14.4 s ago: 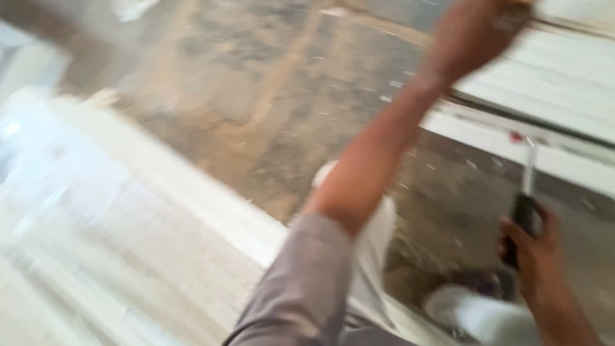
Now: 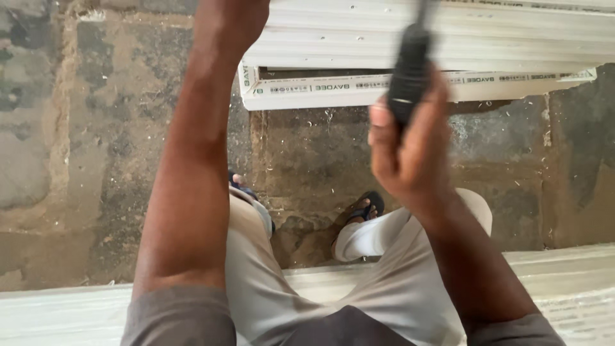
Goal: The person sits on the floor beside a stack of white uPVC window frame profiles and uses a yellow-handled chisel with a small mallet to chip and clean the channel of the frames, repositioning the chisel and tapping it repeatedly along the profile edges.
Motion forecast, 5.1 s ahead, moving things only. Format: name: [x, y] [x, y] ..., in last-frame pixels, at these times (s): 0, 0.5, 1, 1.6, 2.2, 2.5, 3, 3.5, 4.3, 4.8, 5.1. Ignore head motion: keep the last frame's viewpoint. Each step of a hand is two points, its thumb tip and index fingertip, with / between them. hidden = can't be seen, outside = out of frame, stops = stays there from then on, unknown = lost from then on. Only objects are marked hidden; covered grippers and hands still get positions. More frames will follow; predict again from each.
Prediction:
yellow and black handled chisel: hidden hidden hidden [169, 14] [144, 15] [223, 38] [222, 42] [217, 40] [226, 45] outside [167, 22]
small mallet with black grip and red tip: [416, 40] [376, 67] [363, 133] [342, 143] [343, 143] [330, 150] [328, 153] [327, 155] [324, 156] [327, 152] [321, 143]
right hand: [374, 103]/[401, 59] [364, 117]/[387, 75] [363, 167]/[363, 155] [345, 165]/[343, 171] [343, 165]/[342, 170] [330, 174]/[331, 177] [327, 178]/[330, 182] [326, 181]/[332, 183] [324, 185]/[329, 183] [324, 182]/[330, 180] [317, 172]/[323, 169]

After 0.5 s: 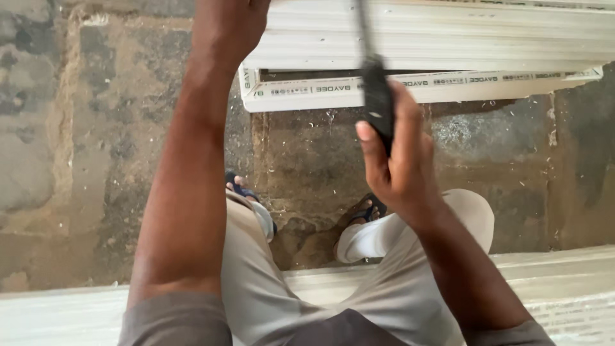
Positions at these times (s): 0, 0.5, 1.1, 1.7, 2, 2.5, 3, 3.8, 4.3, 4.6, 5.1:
yellow and black handled chisel: hidden hidden [168, 18] [143, 20] [222, 41] [221, 45] [216, 43] [225, 48] outside [165, 27] [180, 42]
small mallet with black grip and red tip: [373, 69] [362, 135] [342, 145] [343, 145] [330, 152] [328, 155] [327, 156] [324, 157] [327, 154] [321, 145] [320, 144]
right hand: [361, 120]/[384, 77] [363, 169]/[363, 157] [345, 167]/[344, 172] [343, 167]/[342, 171] [331, 176]/[331, 179] [328, 180]/[331, 184] [327, 183]/[332, 185] [325, 187]/[330, 185] [324, 184]/[331, 181] [317, 174]/[324, 171] [316, 173]/[323, 166]

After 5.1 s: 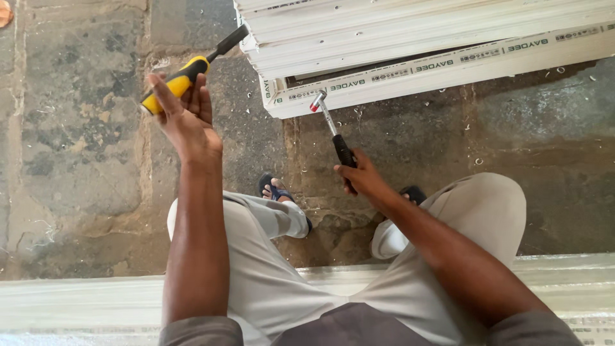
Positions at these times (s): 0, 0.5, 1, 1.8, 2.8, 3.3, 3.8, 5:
yellow and black handled chisel: [195, 68] [198, 77] [203, 71] [201, 72] [195, 64] [197, 63] [196, 52] [205, 73]
small mallet with black grip and red tip: [338, 139] [335, 145] [328, 151] [325, 153] [326, 160] [324, 161] [324, 164] [321, 168]
left hand: [155, 81]/[171, 80] [156, 85]/[177, 86] [158, 85]/[184, 82] [148, 85]/[184, 77] [152, 74]/[151, 74] [152, 72]/[153, 70] [159, 58]/[152, 50] [168, 84]/[175, 87]
right hand: [337, 167]/[345, 160] [335, 172]/[342, 161] [331, 179]/[337, 167] [330, 181]/[336, 168] [332, 188]/[337, 173] [331, 190]/[335, 175] [329, 192]/[334, 174] [324, 193]/[329, 176]

